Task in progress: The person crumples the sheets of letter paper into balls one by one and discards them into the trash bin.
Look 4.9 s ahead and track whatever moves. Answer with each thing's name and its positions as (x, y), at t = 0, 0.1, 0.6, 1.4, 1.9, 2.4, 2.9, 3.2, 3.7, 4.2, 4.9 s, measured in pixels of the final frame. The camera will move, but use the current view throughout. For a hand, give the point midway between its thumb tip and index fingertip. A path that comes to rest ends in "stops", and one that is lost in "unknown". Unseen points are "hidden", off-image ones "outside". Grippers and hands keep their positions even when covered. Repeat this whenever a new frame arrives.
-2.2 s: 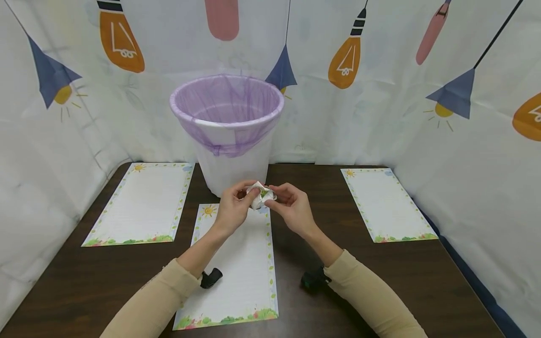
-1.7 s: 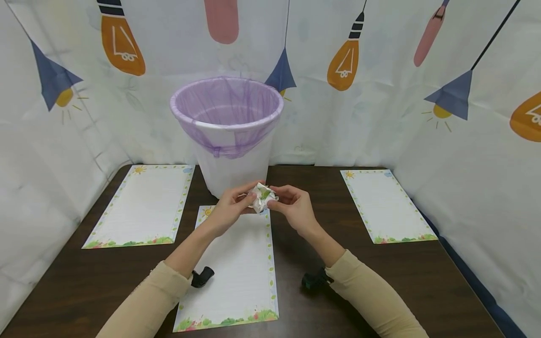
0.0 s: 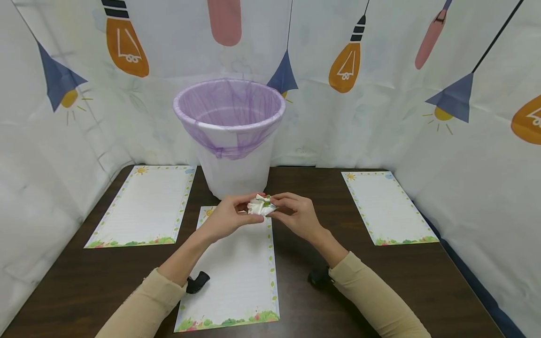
crumpled letter paper ball: (261, 206) (261, 205) (267, 199) (271, 191) (274, 182) (284, 167) (291, 147) (289, 130) (280, 104) (263, 99) hidden
left hand: (255, 208) (256, 206) (255, 198) (258, 189) (252, 184) (205, 149) (163, 115) (162, 110) (168, 109) stops
right hand: (261, 212) (261, 211) (263, 202) (263, 194) (268, 186) (277, 171) (282, 150) (280, 132) (270, 105) (253, 97) (260, 102)

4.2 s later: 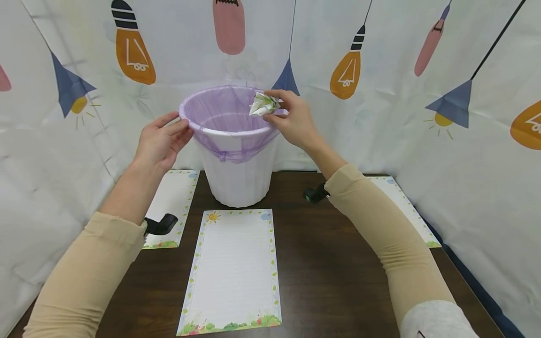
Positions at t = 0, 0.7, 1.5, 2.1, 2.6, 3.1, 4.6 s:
letter paper with decorated border: (234, 268) (234, 268) (234, 268) (234, 268) (234, 267) (244, 267) (267, 271)
left hand: (174, 115) (173, 116) (186, 155) (210, 206) (222, 254) (226, 274) (241, 276)
right hand: (256, 103) (263, 107) (261, 205) (247, 231) (248, 245) (260, 245) (273, 236)

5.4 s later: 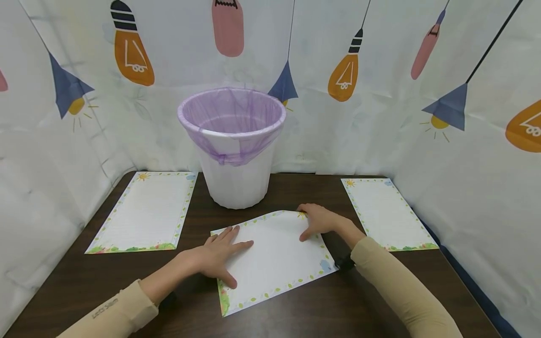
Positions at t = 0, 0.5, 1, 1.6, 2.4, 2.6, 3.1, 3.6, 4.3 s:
letter paper with decorated border: (272, 258) (273, 254) (276, 242) (281, 235) (273, 241) (271, 242) (266, 245) stops
left hand: (235, 268) (235, 266) (226, 250) (222, 233) (217, 232) (218, 231) (223, 231) (232, 231) (232, 231)
right hand: (289, 226) (293, 222) (302, 222) (311, 219) (311, 207) (305, 214) (290, 220) (273, 224) (267, 229)

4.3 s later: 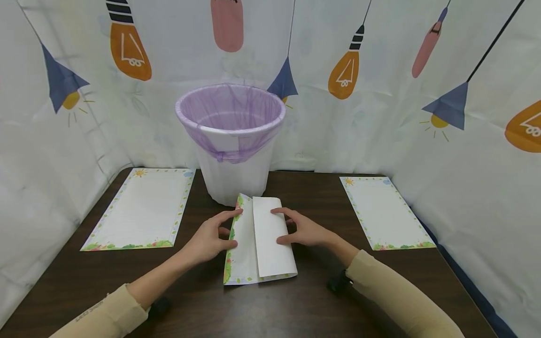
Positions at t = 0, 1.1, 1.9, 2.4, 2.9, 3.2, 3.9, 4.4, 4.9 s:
letter paper with decorated border: (263, 239) (267, 231) (264, 228) (259, 230) stops
left hand: (230, 229) (239, 226) (239, 216) (235, 214) (233, 213) (235, 213) (230, 212) (233, 213) (241, 219)
right hand: (265, 227) (265, 216) (262, 216) (261, 218) (262, 228) (262, 234) (263, 235) (256, 236) (256, 231)

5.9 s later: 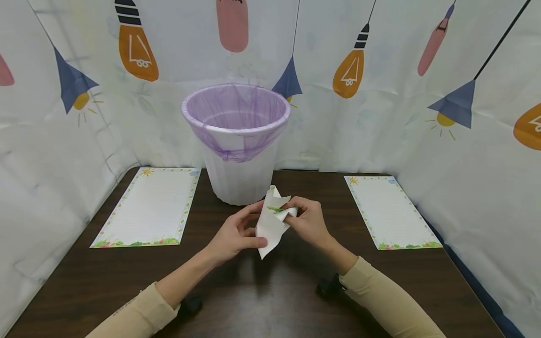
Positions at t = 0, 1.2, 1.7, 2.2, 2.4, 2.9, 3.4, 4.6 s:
letter paper with decorated border: (273, 219) (265, 214) (261, 212) (264, 219) (265, 218) (270, 213) stops
left hand: (260, 223) (252, 216) (244, 215) (248, 220) (249, 216) (255, 210) (257, 223) (248, 210)
right hand: (273, 215) (266, 212) (264, 206) (256, 219) (257, 221) (266, 218) stops

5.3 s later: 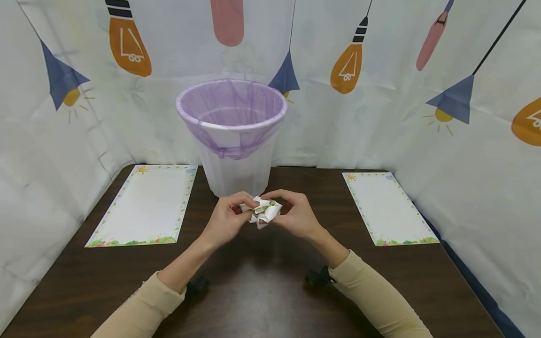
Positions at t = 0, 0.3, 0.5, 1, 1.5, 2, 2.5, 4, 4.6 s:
letter paper with decorated border: (264, 210) (269, 205) (267, 203) (267, 203) (260, 205) (264, 200) (267, 196) (270, 185) (283, 167)
left hand: (249, 212) (252, 209) (255, 208) (257, 206) (248, 205) (252, 198) (250, 197) (246, 186) (189, 138)
right hand: (254, 209) (258, 205) (261, 204) (261, 205) (259, 208) (264, 201) (269, 194) (273, 190) (286, 175)

